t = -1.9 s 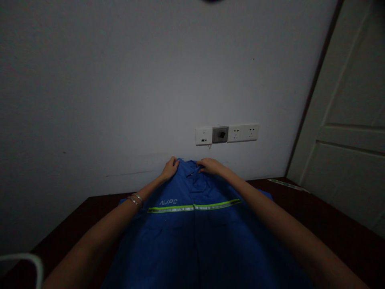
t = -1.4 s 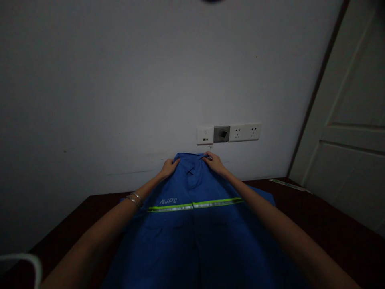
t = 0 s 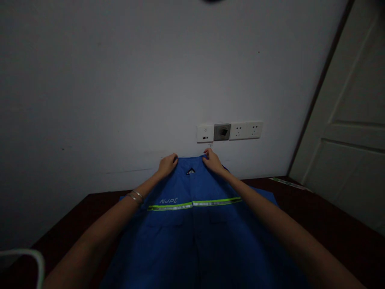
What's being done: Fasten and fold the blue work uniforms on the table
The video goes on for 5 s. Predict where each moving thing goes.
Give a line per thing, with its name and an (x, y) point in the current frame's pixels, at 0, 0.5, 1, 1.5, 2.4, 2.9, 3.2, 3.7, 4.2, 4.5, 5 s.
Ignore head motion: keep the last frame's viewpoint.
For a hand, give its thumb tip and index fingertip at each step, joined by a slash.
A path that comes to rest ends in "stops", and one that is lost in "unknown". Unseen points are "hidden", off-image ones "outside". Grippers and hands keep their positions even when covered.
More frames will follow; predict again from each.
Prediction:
blue work shirt with reflective stripe: (194, 222) (194, 226) (195, 231) (194, 229) (194, 225) stops
left hand: (178, 160)/(177, 159) (174, 182)/(177, 175) (126, 205)/(128, 200) (144, 195)/(144, 188) (159, 187)/(159, 182) (173, 172)/(174, 174) (176, 172)/(173, 171) (178, 177)/(175, 174) (188, 183)/(190, 180) (188, 185)/(190, 183) (186, 184)/(188, 184)
right hand: (204, 158)/(203, 153) (213, 174)/(210, 167) (250, 189)/(250, 181) (219, 181)/(218, 176) (214, 177)/(216, 174) (205, 169)/(207, 168) (204, 168)/(206, 166) (202, 170)/(206, 166) (195, 187)/(194, 187) (196, 187)/(195, 187) (196, 183)/(195, 184)

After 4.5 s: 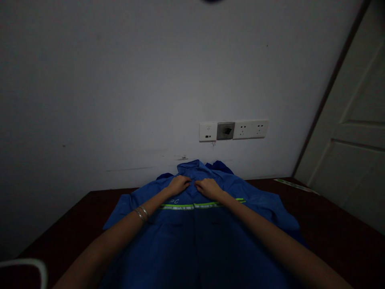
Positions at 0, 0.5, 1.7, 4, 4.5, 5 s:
blue work shirt with reflective stripe: (196, 225) (196, 225) (196, 227) (200, 238) (200, 240) (198, 241)
left hand: (189, 185)/(192, 183) (187, 183)/(189, 184) (195, 186)/(194, 188) (116, 209)/(112, 220) (105, 221)/(102, 228) (116, 223)/(105, 231)
right hand: (197, 187)/(196, 187) (197, 183)/(196, 184) (214, 183)/(212, 182) unknown

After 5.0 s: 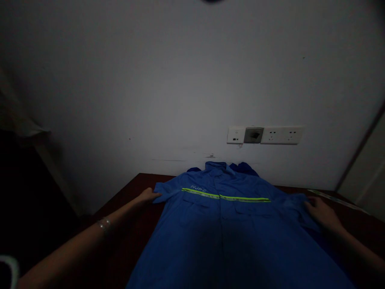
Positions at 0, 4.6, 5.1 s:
blue work shirt with reflective stripe: (221, 222) (227, 229) (229, 235)
left hand: (162, 194)/(155, 197) (299, 211)/(291, 210) (284, 219)/(288, 218)

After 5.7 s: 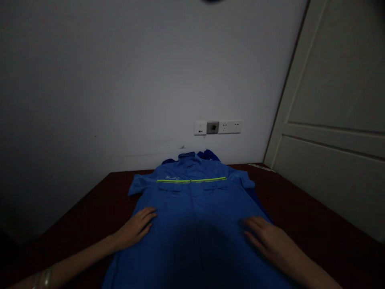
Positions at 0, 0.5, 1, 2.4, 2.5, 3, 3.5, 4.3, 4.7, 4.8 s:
blue work shirt with reflective stripe: (193, 204) (193, 204) (193, 204) (191, 195) stops
left hand: (148, 225)/(159, 216) outside/(149, 276) outside/(139, 287) (164, 161)/(166, 159) (167, 163)/(169, 162) (184, 159)/(183, 156) (180, 157)/(180, 156) (179, 158)/(180, 155) (181, 159)/(183, 158) (180, 159)/(182, 158)
right hand: (247, 233)/(240, 226) (206, 260)/(193, 238) (206, 261)/(192, 242) (198, 154)/(197, 152) (197, 154)/(195, 152) (195, 157)/(194, 157) (199, 157)/(196, 154) stops

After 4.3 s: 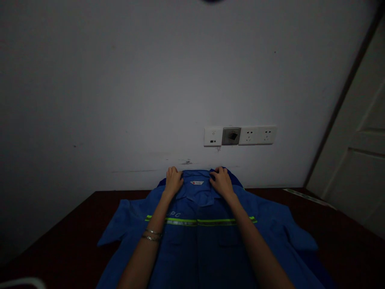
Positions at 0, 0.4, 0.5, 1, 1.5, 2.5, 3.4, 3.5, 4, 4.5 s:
left hand: (182, 178)/(183, 174) (185, 179)/(188, 177) (183, 180)/(186, 177) (187, 181)/(189, 177) (197, 184)/(198, 170) (185, 179)/(187, 180) (186, 180)/(189, 182) (186, 180)/(189, 180) (184, 190)/(177, 192) (171, 187)/(172, 189)
right hand: (212, 178)/(210, 174) (209, 179)/(209, 175) (209, 180)/(209, 176) (211, 178)/(209, 178) (212, 178)/(208, 177) (205, 180)/(205, 177) (191, 182)/(189, 179) (191, 182)/(191, 181) (192, 179)/(191, 179) (194, 180)/(192, 180)

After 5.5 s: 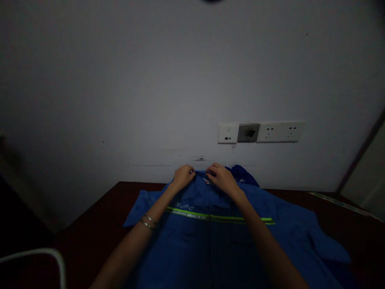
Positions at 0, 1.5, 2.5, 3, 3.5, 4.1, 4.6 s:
left hand: (194, 173)/(194, 172) (225, 193)/(221, 190) (229, 198)/(224, 196) (193, 173)/(189, 168) (193, 173)/(195, 171) (192, 172)/(192, 173) (192, 172)/(191, 174)
right hand: (208, 174)/(206, 173) (221, 177)/(222, 173) (223, 170)/(221, 168) (223, 173)/(222, 172) (228, 173)/(224, 172) (227, 179)/(225, 174) (226, 175)/(226, 177)

